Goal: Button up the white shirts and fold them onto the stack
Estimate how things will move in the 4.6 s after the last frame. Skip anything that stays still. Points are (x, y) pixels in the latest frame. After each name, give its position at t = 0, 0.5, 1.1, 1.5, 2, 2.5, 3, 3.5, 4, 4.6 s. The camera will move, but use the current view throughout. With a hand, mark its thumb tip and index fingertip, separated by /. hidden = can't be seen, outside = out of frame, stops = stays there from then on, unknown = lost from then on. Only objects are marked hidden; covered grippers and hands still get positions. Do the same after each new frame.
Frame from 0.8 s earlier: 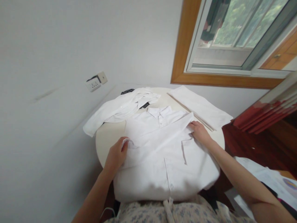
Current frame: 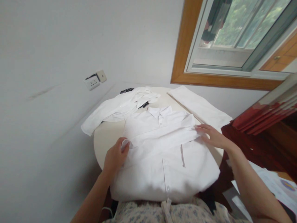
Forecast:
left hand: (128, 143)/(126, 140) (128, 144)/(127, 141) (127, 144)/(127, 141) (127, 144)/(127, 141) (128, 144)/(128, 142) (128, 144)/(128, 142) (128, 144)/(128, 141) (128, 144)/(127, 142) (124, 153)/(125, 151) (132, 143)/(129, 145)
right hand: (201, 136)/(195, 129) (191, 114)/(193, 117) (193, 116)/(195, 120) (197, 125)/(198, 130) (193, 122)/(196, 126) (190, 119)/(193, 121) (190, 110)/(191, 110) (191, 112)/(192, 112) (191, 123)/(192, 124) (186, 112)/(184, 113)

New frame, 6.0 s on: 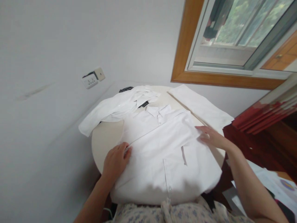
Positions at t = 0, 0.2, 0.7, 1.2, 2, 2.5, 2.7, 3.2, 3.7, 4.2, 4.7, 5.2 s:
right hand: (202, 138)/(195, 128) (200, 135)/(195, 127) (201, 135)/(198, 133) (199, 128)/(196, 128) (183, 125)/(185, 119) (185, 123)/(189, 116) (187, 121)/(189, 115) (194, 137)/(193, 128) (187, 154)/(183, 142) (189, 155)/(188, 151) (208, 157)/(208, 155) (191, 160)/(189, 147)

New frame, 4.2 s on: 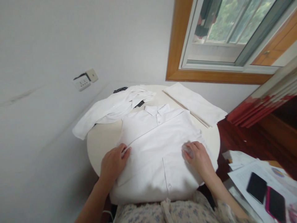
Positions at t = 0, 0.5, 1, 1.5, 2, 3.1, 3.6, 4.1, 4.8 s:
white button-up shirt: (162, 152) (163, 153) (163, 153) (162, 153) (163, 154) (161, 153) (160, 151) (160, 152) (160, 146)
left hand: (129, 149)/(125, 151) (129, 148)/(125, 151) (128, 149)/(125, 150) (143, 156)/(148, 146) (141, 160)/(144, 147) (148, 127)/(148, 119) (149, 127)/(147, 118) (132, 116)/(134, 113) (131, 100)/(131, 97)
right hand: (185, 150)/(185, 147) (204, 152)/(203, 149) (188, 156)/(185, 143) (177, 150)/(175, 137) (185, 152)/(184, 139) (165, 125)/(164, 118) (174, 116)/(175, 111) (180, 113)/(177, 106) (180, 100)/(180, 98)

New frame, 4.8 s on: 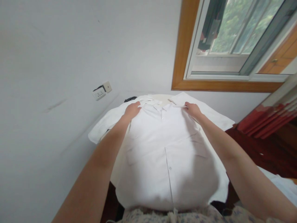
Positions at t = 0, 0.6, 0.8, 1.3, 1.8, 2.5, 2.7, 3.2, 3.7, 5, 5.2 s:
white button-up shirt: (166, 152) (166, 162) stops
left hand: (141, 108)/(140, 106) (135, 140)/(141, 138) (145, 141)/(147, 137) (152, 138)/(149, 138) (153, 137)/(149, 139) (149, 135)/(151, 136) (149, 150)/(150, 146) (165, 150)/(168, 138) (161, 134)/(161, 127) (141, 128)/(136, 127) (140, 132)/(136, 132)
right hand: (186, 108)/(186, 106) (192, 137)/(186, 132) (183, 136)/(182, 134) (179, 136)/(181, 137) (179, 135)/(182, 137) (182, 135)/(180, 134) (186, 149)/(182, 146) (171, 150)/(167, 138) (170, 134)/(168, 127) (189, 126)/(192, 123) (190, 126)/(192, 125)

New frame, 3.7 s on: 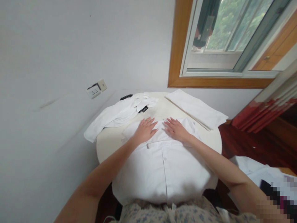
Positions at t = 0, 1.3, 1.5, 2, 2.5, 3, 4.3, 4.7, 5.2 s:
white button-up shirt: (163, 158) (164, 158) (164, 159) (159, 144) (159, 145) (159, 149) (159, 137) (159, 135) (158, 125)
left hand: (157, 132)/(158, 125) (137, 127)/(133, 126) (137, 130)/(133, 131) (135, 116)/(132, 113) (158, 129)/(159, 123) (158, 136)/(159, 127) (121, 152)/(126, 151) (121, 139)/(121, 140) (129, 115)/(125, 114)
right hand: (167, 131)/(165, 124) (185, 123)/(188, 120) (186, 123)/(189, 122) (183, 111)/(185, 110) (163, 128)/(164, 121) (169, 141)/(165, 130) (205, 147)/(195, 142) (207, 146)/(204, 142) (188, 113)/(188, 117)

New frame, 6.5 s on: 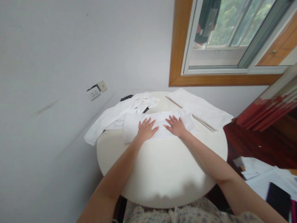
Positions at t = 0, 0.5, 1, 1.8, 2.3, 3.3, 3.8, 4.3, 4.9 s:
white button-up shirt: (160, 126) (160, 126) (159, 126) (157, 127) (156, 125) (203, 100) (201, 103) (199, 106) (200, 106)
left hand: (157, 127)/(155, 120) (148, 124)/(145, 118) (162, 126)/(161, 120) (126, 121)/(120, 121) (133, 130)/(129, 127) (171, 79)/(163, 79) (166, 116)/(164, 110) (138, 109)/(137, 105) (127, 112)/(129, 109)
right hand: (166, 126)/(167, 119) (179, 119)/(181, 115) (164, 126)/(162, 120) (189, 116)/(191, 114) (186, 119)/(190, 120) (227, 105)/(232, 100) unknown

